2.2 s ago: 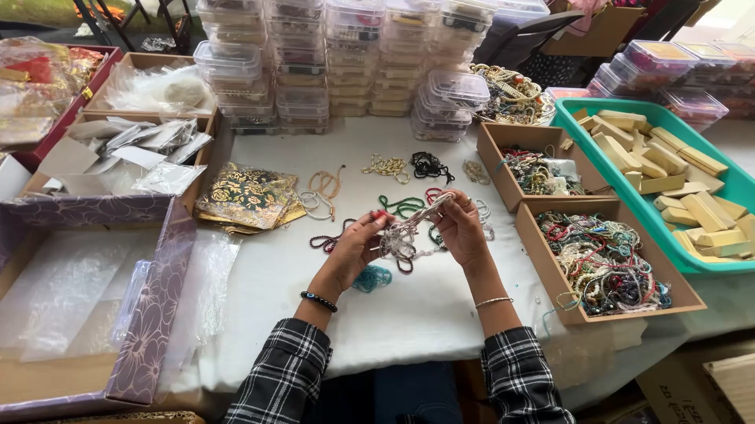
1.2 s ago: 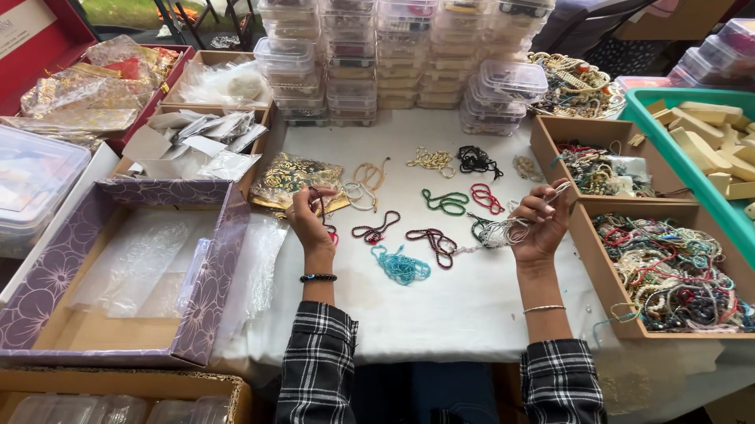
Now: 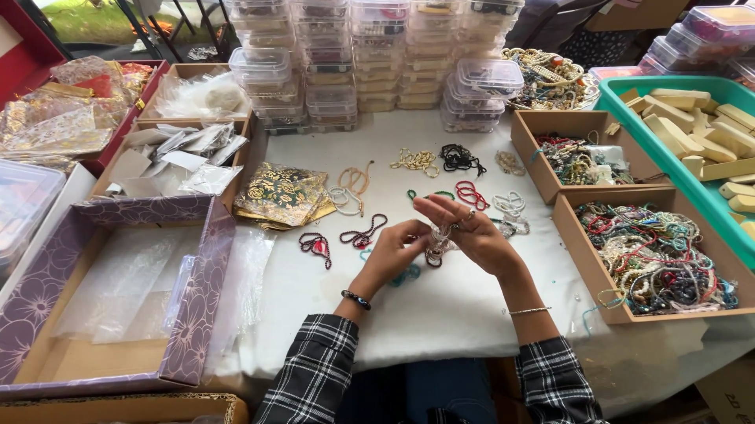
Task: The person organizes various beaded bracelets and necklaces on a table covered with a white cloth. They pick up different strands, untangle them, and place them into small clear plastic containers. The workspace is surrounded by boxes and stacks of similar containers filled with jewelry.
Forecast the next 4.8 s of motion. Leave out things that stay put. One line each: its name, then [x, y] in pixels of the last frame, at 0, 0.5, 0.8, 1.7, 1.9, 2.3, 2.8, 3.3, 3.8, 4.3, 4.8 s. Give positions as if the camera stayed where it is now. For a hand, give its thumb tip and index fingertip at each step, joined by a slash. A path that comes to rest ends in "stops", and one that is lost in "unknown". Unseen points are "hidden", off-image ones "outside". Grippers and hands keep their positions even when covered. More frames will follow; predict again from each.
pink and white multi-strand necklace with tassel: [440, 239] [439, 242] [431, 241] [431, 236] [429, 234] [416, 214] [409, 214] [410, 212] [420, 212] stops
left hand: [431, 240]/[431, 237] [438, 247]/[442, 234] [428, 231]/[432, 226] [421, 218]/[435, 217] [415, 214]/[434, 214] [371, 197]/[391, 192] [364, 199]/[380, 190] [358, 193]/[372, 186] [353, 195]/[359, 186] stops
right hand: [446, 234]/[432, 197] [441, 235]/[426, 198] [444, 218]/[427, 197] [443, 221]/[436, 224] [449, 212]/[434, 214] [473, 200]/[432, 220] [437, 238]/[425, 225] [443, 227]/[436, 228] [486, 217]/[452, 219] [483, 219]/[455, 218] [464, 232]/[461, 228]

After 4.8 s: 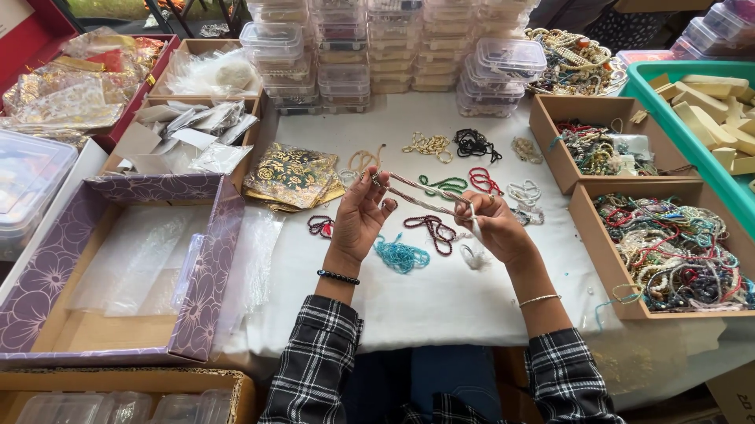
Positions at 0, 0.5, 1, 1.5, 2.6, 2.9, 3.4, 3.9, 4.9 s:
pink and white multi-strand necklace with tassel: [429, 198] [439, 200] [435, 193] [429, 189] [417, 198] [419, 203] [421, 191] [427, 188] [417, 215]
left hand: [364, 179]/[372, 170] [383, 191]/[394, 189] [367, 184]/[375, 179] [360, 178]/[367, 172] [347, 170]/[358, 161] [350, 172]/[360, 163] [339, 171]/[348, 160] [343, 169]/[354, 158] [326, 171]/[334, 157]
right hand: [477, 221]/[473, 216] [474, 195]/[487, 205] [467, 196]/[467, 196] [487, 193]/[496, 199] [467, 213]/[470, 227] [466, 226]/[482, 235] [505, 201]/[496, 210] [536, 185]/[531, 199] [532, 242]/[529, 242]

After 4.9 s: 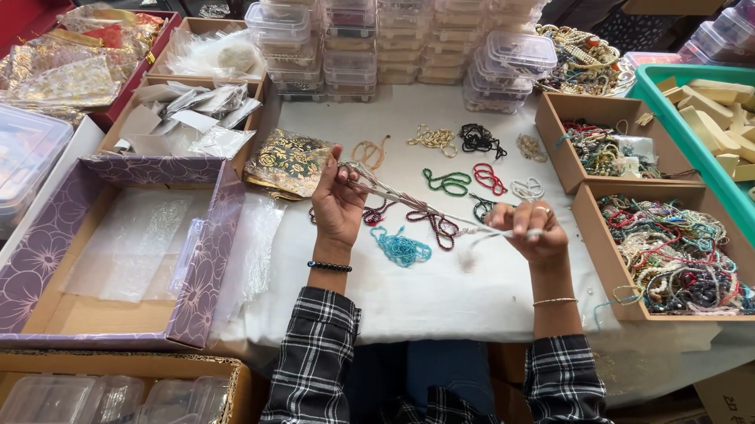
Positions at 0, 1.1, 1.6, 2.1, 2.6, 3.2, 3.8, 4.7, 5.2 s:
pink and white multi-strand necklace with tassel: [422, 208] [389, 224] [402, 217] [407, 216] [423, 208] [435, 197] [429, 202] [438, 201] [430, 201]
left hand: [331, 160]/[338, 147] [361, 171]/[379, 161] [375, 183]/[396, 167] [342, 169]/[357, 151] [349, 168]/[365, 157] [370, 165]/[380, 159] [379, 168]/[392, 165] [392, 178]/[400, 172] [385, 176]/[394, 169]
right hand: [538, 239]/[535, 239] [448, 247]/[436, 232] [406, 257]/[406, 241] [450, 249]/[439, 246] [467, 228]/[464, 231] [492, 201]/[481, 213] [452, 227]/[454, 223] [467, 215]/[469, 212] [466, 214]/[461, 204]

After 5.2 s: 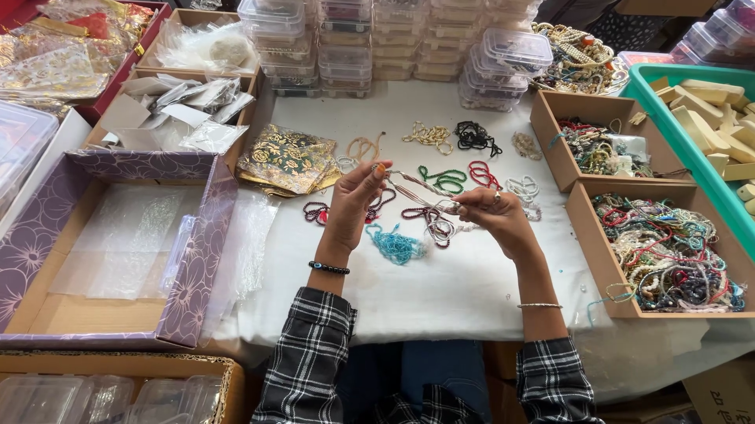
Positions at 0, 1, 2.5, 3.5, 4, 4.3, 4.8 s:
pink and white multi-strand necklace with tassel: [425, 198] [428, 196] [432, 176] [419, 102] [414, 84] [387, 70] [357, 53]
left hand: [380, 173]/[389, 165] [380, 176]/[389, 173] [350, 163]/[358, 158] [368, 165]/[375, 162] [369, 165]/[397, 167] [352, 167]/[370, 163] [336, 179]/[348, 171]
right hand: [461, 211]/[456, 201] [458, 203]/[448, 201] [552, 174]/[540, 197] [479, 3]/outside outside outside outside

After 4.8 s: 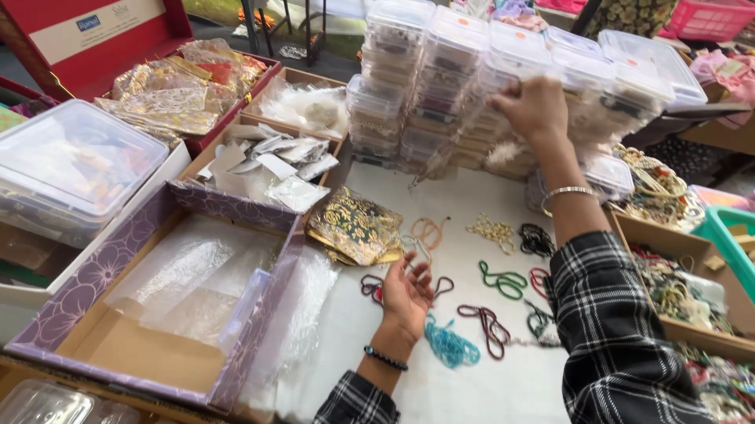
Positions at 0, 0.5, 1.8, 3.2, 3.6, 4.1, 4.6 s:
pink and white multi-strand necklace with tassel: [448, 147] [464, 185] [463, 201] stops
turquoise bead strand: [451, 345] [451, 345] [451, 345] [451, 345] [456, 355] [489, 331] [467, 355]
small clear plastic container with hinged lid: hidden hidden hidden hidden [503, 260] [478, 341] [471, 342]
left hand: [401, 260]/[413, 254] [400, 263]/[414, 257] [383, 161]/[376, 153] unknown
right hand: [486, 100]/[501, 97] [507, 164]/[509, 157] [494, 269]/[498, 264] [503, 308]/[496, 298] [473, 384]/[460, 366] [500, 342]/[498, 330] [482, 343]/[482, 332]

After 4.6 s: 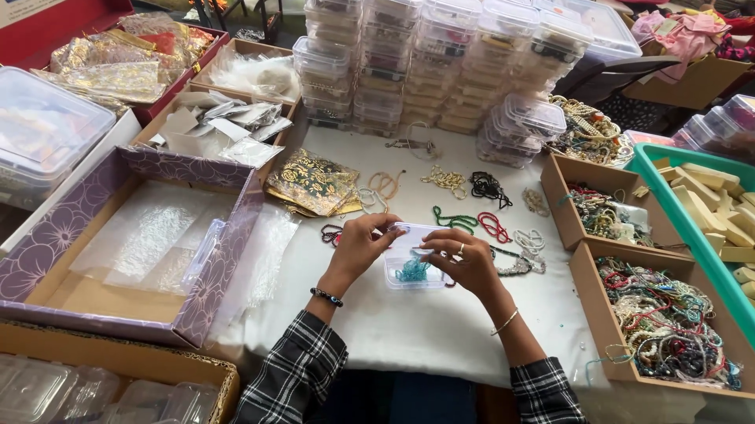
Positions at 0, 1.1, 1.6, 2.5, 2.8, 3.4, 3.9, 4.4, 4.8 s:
left hand: [403, 233]/[401, 221] [402, 232]/[400, 223] [404, 234]/[401, 225] [412, 248]/[398, 230] [424, 270]/[411, 267] [420, 259]/[409, 258] [410, 243]/[404, 255] [407, 239]/[396, 246] [415, 282]/[394, 268]
right hand: [425, 260]/[423, 250] [426, 273]/[411, 267] [422, 266]/[415, 260] [429, 255]/[423, 250] [437, 265]/[421, 264] [439, 261]/[425, 262] [430, 263]/[421, 257] [448, 252]/[440, 250] [447, 291]/[437, 265]

